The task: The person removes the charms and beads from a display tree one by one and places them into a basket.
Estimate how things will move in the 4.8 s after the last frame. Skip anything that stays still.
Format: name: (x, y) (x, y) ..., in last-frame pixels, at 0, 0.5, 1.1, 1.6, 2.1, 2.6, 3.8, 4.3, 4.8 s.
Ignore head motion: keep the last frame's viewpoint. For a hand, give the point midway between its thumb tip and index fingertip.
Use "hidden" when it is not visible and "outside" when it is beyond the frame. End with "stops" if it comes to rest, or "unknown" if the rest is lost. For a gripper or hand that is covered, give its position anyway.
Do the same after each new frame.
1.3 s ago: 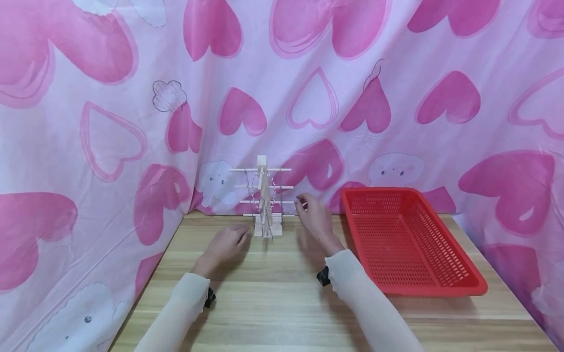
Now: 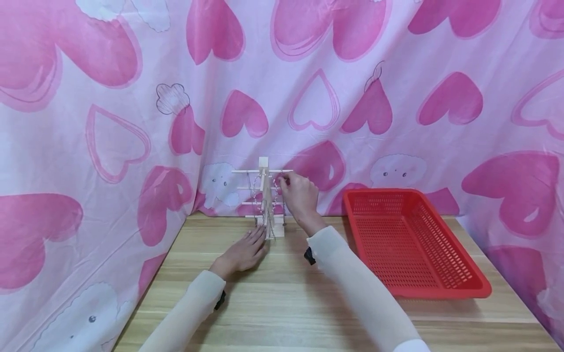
thin silver chain necklace with small charm: (283, 201) (283, 202) (288, 200) (296, 198) (300, 197) (315, 195) (345, 180) (362, 177) (376, 177)
right hand: (281, 177) (283, 176) (290, 176) (301, 168) (307, 167) (316, 166) (354, 144) (372, 143) (390, 142)

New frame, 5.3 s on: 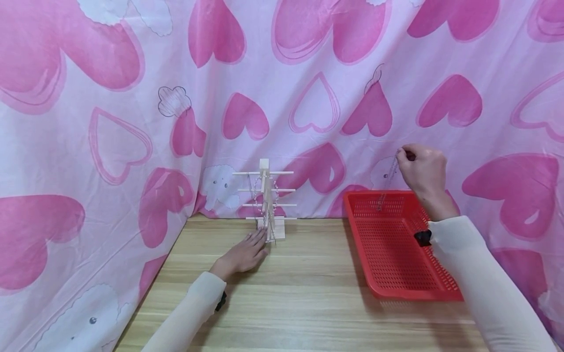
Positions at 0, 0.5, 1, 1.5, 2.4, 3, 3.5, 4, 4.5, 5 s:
thin silver chain necklace with small charm: (388, 183) (396, 187) (403, 196) (408, 205) (401, 221) (399, 225) stops
right hand: (405, 148) (413, 156) (420, 165) (425, 177) (417, 195) (410, 207) (405, 214) (406, 219) (395, 210) (372, 200)

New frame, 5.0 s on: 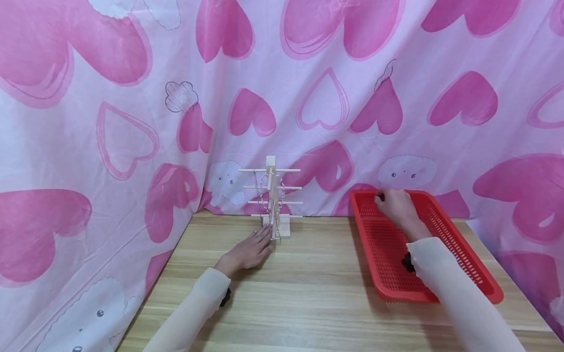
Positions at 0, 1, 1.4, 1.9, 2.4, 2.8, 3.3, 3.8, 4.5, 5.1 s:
right hand: (379, 200) (316, 197) (291, 200) (276, 203) (272, 205) (272, 203) stops

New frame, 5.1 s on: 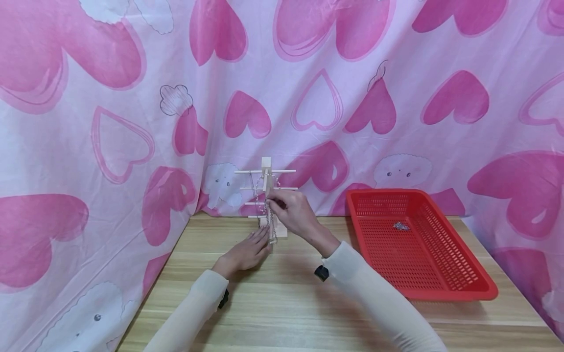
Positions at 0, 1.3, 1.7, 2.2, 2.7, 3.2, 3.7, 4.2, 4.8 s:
silver chain necklace with bar pendant: (271, 223) (297, 208) (310, 201) (331, 192) (353, 186) (367, 184) (375, 190) (373, 203) (369, 223)
right hand: (268, 201) (298, 185) (313, 178) (337, 167) (361, 160) (379, 158) (386, 164) (384, 182) (381, 202)

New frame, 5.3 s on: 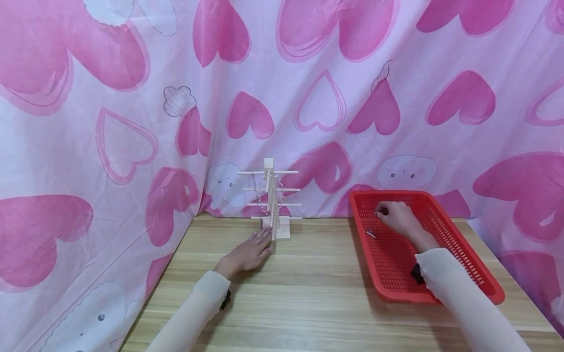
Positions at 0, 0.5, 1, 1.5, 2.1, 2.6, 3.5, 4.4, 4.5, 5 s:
right hand: (378, 215) (376, 224) (375, 224) (366, 218) (347, 209) (319, 197) (280, 183) (274, 180) stops

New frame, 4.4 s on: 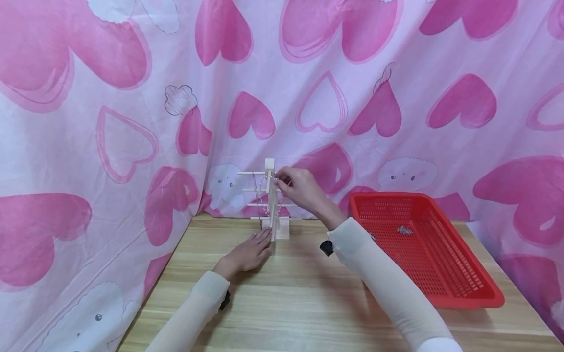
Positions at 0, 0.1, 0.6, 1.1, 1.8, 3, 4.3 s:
white pearl bead necklace: (271, 198) (270, 198) (270, 198) (270, 199) (269, 203) (276, 205) (313, 196)
right hand: (275, 181) (275, 181) (274, 181) (273, 182) (271, 185) (286, 185) (324, 176)

